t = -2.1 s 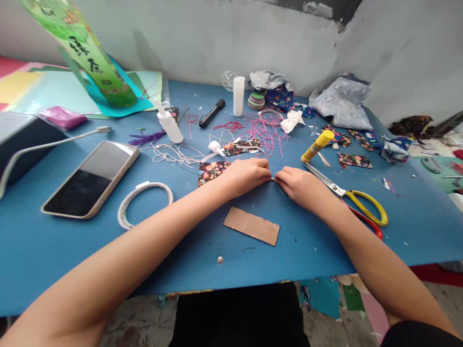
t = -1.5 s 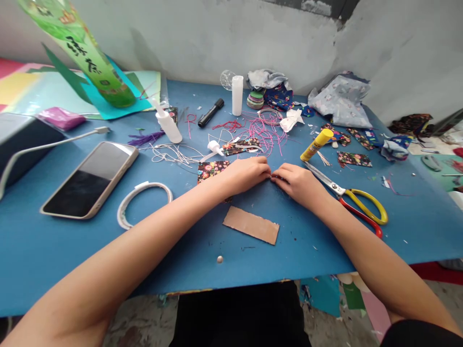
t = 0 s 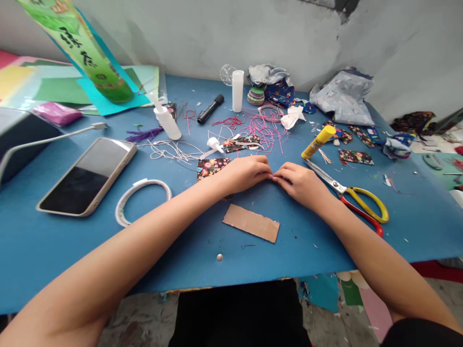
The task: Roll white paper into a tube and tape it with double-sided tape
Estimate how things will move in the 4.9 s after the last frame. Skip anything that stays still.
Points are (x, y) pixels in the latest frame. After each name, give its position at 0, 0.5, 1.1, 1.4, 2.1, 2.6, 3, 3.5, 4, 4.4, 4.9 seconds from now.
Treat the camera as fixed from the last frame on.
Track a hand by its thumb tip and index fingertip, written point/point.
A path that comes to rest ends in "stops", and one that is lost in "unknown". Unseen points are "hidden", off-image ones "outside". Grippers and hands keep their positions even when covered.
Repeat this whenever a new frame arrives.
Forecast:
thin rolled white paper tube: (273, 176) (274, 178) (278, 181) stops
left hand: (270, 176)/(270, 177) (271, 178)/(270, 179) (274, 182)/(272, 183) (274, 183)/(273, 182) (276, 183)/(274, 183) (274, 182)/(276, 182) (275, 184)/(272, 187) (275, 183)/(277, 183) (277, 186)/(272, 186) (277, 184)/(273, 184) (276, 182)/(277, 184)
right hand: (273, 179)/(272, 180) (276, 179)/(275, 180) (280, 183)/(278, 183) (281, 181)/(278, 183) (281, 182)/(280, 184) (282, 184)/(279, 185) (280, 185)/(279, 187) (280, 183)/(278, 184) (283, 183)/(280, 185) stops

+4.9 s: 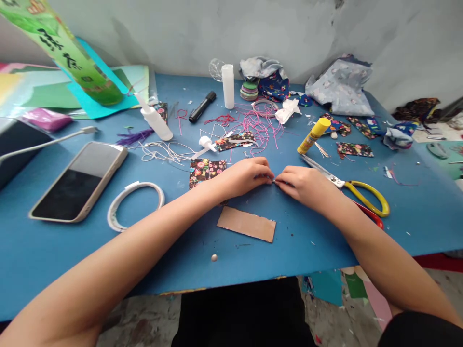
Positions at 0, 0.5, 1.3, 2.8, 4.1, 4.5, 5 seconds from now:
thin rolled white paper tube: (273, 180) (274, 180) (274, 182) (275, 187) (277, 190) stops
left hand: (271, 179)/(273, 180) (271, 180)/(270, 182) (273, 181)/(272, 185) (272, 189)/(272, 188) (274, 191)/(274, 189) (276, 193)/(274, 191) (276, 195)/(273, 192)
right hand: (277, 182)/(276, 185) (274, 185)/(274, 184) (275, 185)/(275, 186) (278, 187)/(277, 190) (278, 192)/(281, 194) stops

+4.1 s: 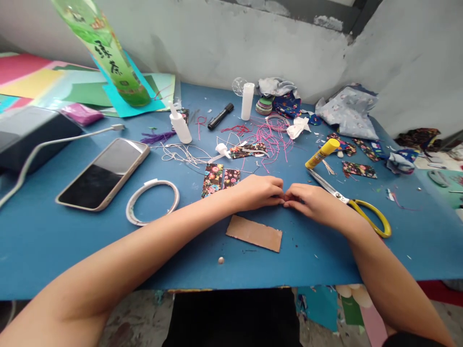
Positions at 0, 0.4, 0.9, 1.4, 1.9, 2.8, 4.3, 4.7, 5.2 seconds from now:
thin rolled white paper tube: (284, 201) (283, 202) (285, 203) (286, 204) (286, 204) (291, 205) (293, 208) (295, 209) (297, 210)
left hand: (281, 202)/(281, 200) (283, 205)/(281, 202) (283, 206)/(280, 203) (283, 204)/(280, 203) (281, 204)/(281, 205) (288, 207)/(286, 208) (292, 208)/(286, 211) (293, 211)/(288, 209) (295, 211)/(289, 211)
right hand: (285, 203)/(287, 205) (286, 203)/(286, 207) (286, 204)/(285, 207) (288, 206)/(287, 207) (294, 200)/(287, 206) (296, 203)/(291, 206) stops

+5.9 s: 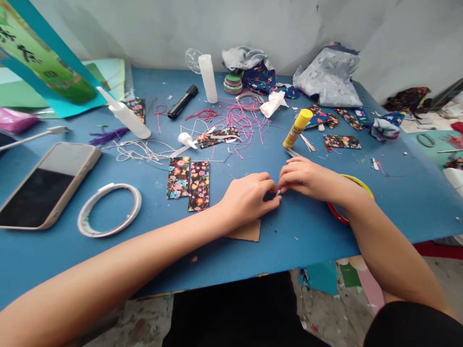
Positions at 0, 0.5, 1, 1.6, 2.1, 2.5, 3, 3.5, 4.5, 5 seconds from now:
thin rolled white paper tube: (279, 193) (279, 193) (279, 195) (279, 196) (279, 195) (280, 196) (288, 173) (281, 180) (251, 173) (250, 170)
left hand: (276, 197)/(273, 194) (275, 198)/(277, 198) (276, 197)/(277, 198) (277, 196)/(274, 197) (276, 197)/(274, 197) (280, 197)/(273, 200) (272, 186)/(276, 185) (262, 178)/(265, 179) (247, 169)/(248, 171) (247, 168)/(247, 170)
right hand: (281, 186)/(280, 193) (284, 185)/(281, 196) (284, 189)/(280, 196) (282, 191)/(282, 197) (280, 195)/(278, 197) (282, 195)/(281, 197) (292, 174)/(288, 177) (284, 181)/(282, 182) (252, 175)/(248, 175) (250, 173)/(252, 174)

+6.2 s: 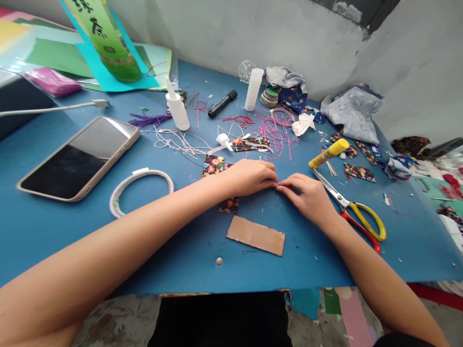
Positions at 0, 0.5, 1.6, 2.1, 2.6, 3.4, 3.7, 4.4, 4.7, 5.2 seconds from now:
left hand: (274, 184)/(274, 185) (275, 186)/(273, 186) (273, 192)/(271, 191) (274, 189)/(272, 191) (276, 192)/(274, 192) (277, 193)/(274, 194) (277, 192)/(274, 191) (275, 188)/(275, 191) stops

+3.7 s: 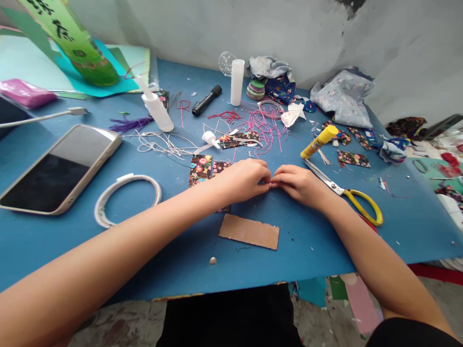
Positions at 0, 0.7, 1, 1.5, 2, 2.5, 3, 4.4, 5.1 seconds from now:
right hand: (274, 183)/(268, 186) (276, 183)/(271, 185) (274, 183)/(269, 185) (271, 184)/(267, 182) (273, 184)/(268, 184) (278, 185)/(272, 186) (278, 183)/(272, 186) (274, 184)/(271, 186) (281, 178)/(279, 180)

